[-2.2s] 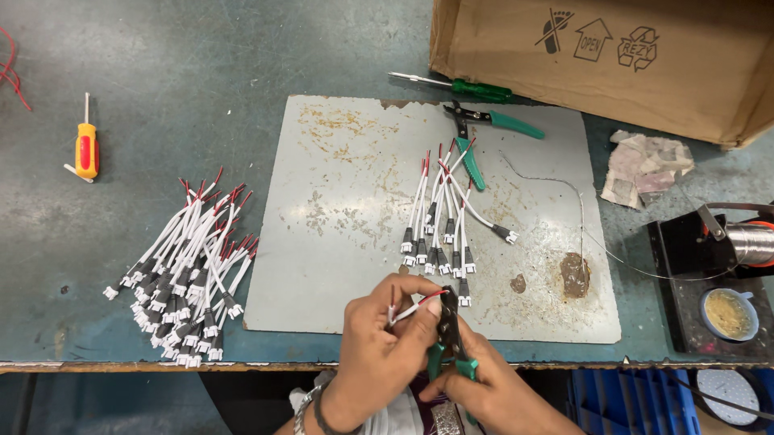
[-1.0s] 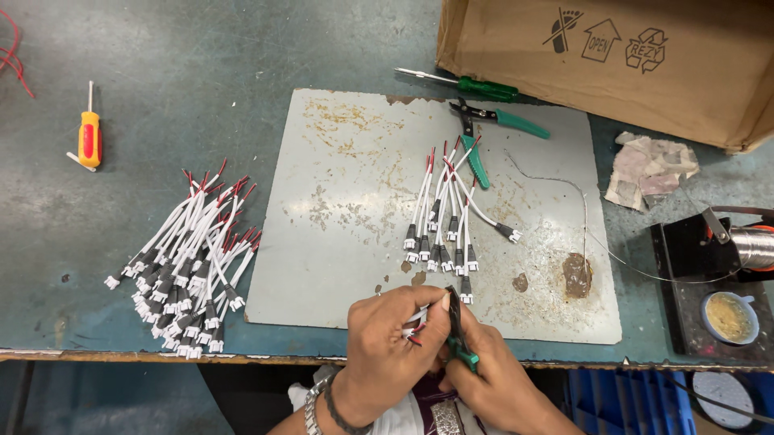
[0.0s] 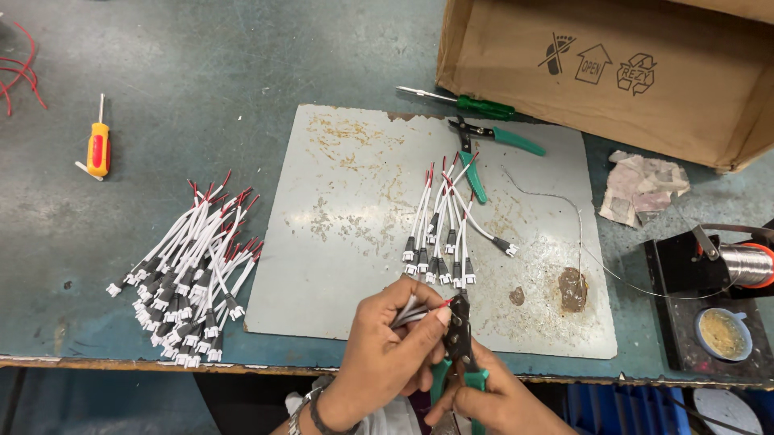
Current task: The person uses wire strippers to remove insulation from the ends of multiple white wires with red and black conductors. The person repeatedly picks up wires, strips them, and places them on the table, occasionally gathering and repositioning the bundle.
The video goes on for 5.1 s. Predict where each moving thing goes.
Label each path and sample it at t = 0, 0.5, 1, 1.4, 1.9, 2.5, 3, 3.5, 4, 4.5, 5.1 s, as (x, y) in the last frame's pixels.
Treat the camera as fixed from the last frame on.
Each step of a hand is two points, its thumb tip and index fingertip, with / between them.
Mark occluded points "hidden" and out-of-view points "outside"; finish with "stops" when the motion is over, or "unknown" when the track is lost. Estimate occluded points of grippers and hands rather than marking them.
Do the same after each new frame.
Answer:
green-handled wire stripper: (458, 353) (456, 358) (456, 356) (456, 355) (454, 363) (456, 355) (457, 353) (460, 351) (457, 351) (454, 348) (473, 341)
white wire with connector: (411, 315) (409, 320) (408, 321) (408, 322) (405, 323) (408, 321) (409, 327) (410, 326) (411, 327) (391, 314) hidden
left hand: (443, 313)/(441, 318) (438, 319)/(439, 321) (441, 319)/(436, 318) (441, 316)/(441, 320) (436, 321)/(441, 325) (437, 318)/(440, 305) (440, 318)/(432, 315) (442, 315)/(433, 315) (443, 317)/(443, 314) (417, 303)/(422, 300) (239, 208)/(245, 205)
right hand: (456, 398)/(432, 343) (459, 403)/(436, 320) (456, 384)/(429, 309) (456, 384)/(427, 328) (456, 409)/(426, 373) (460, 399)/(435, 327) (463, 395)/(440, 318) (458, 379)/(432, 309) (456, 380)/(429, 338) (446, 392)/(430, 354) (464, 373)/(445, 338)

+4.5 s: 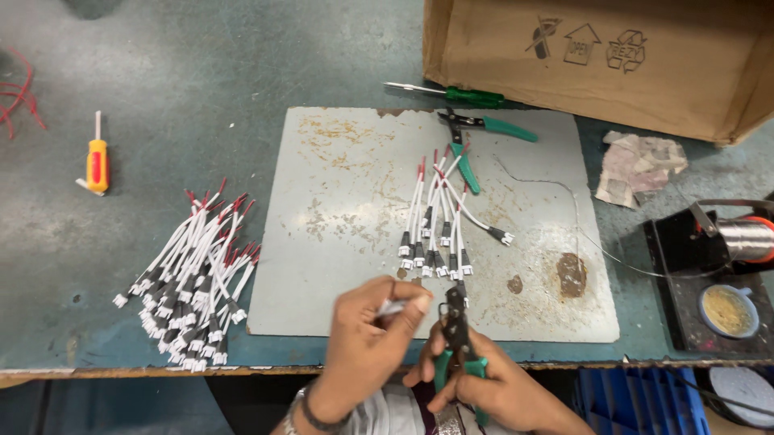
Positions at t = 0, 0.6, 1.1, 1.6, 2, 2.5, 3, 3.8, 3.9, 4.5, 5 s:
green-handled wire stripper: (457, 340) (475, 332) (530, 335) (528, 348) (455, 348) stops
left hand: (414, 296)/(420, 294) (232, 214)/(239, 210) (432, 316)/(433, 303) (431, 320)/(429, 318) (424, 321)/(424, 326) (433, 315)/(432, 318) (435, 311)/(433, 316) (439, 313)/(446, 313) (435, 314)/(446, 316) (444, 314)/(443, 308) (443, 317)/(435, 313)
right hand: (451, 383)/(433, 347) (469, 364)/(448, 330) (494, 372)/(491, 326) (493, 372)/(492, 338) (470, 392)/(431, 317) (463, 389)/(430, 305) (460, 376)/(428, 299) (452, 380)/(427, 326) (449, 386)/(429, 347) (460, 384)/(440, 316) (460, 386)/(438, 311)

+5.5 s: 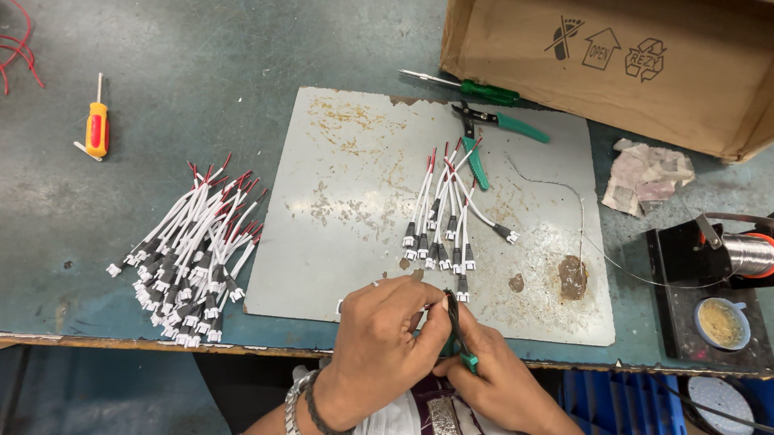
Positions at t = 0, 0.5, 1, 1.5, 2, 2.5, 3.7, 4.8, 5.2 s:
green-handled wire stripper: (456, 338) (452, 336) (442, 341) (531, 333) (637, 286) (589, 242) (588, 253) stops
white wire with connector: (417, 321) (413, 316) (389, 310) hidden hidden hidden hidden hidden hidden
small bundle of white wires: (445, 217) (445, 217) (445, 217) (445, 217) (445, 217) (445, 217) (439, 216) (443, 235) (427, 262)
left hand: (441, 305)/(433, 303) (436, 305)/(430, 301) (415, 302)/(421, 301) (292, 239)/(277, 185) outside outside (447, 180)/(440, 180) (471, 247)/(483, 220) (457, 269)/(462, 260)
right hand: (453, 366)/(431, 298) (454, 363)/(424, 300) (443, 383)/(417, 339) (526, 386)/(500, 325) (617, 309)/(616, 267) (573, 253)/(611, 231) (480, 242)/(508, 192) (451, 301)/(445, 296) (489, 312)/(502, 296)

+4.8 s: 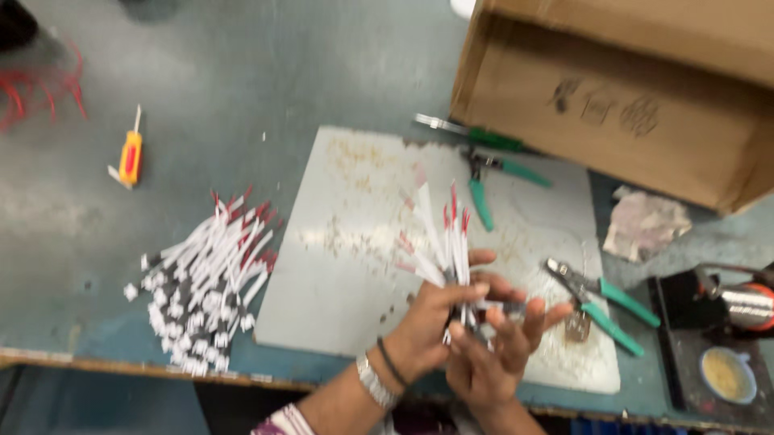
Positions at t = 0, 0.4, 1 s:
small bundle of white wires: (450, 272) (433, 299) (445, 381)
left hand: (477, 285)/(488, 259) (462, 306)/(467, 298) (467, 416)/(471, 421)
right hand: (456, 339)/(451, 333) (493, 352)/(506, 335) (508, 299)/(480, 272)

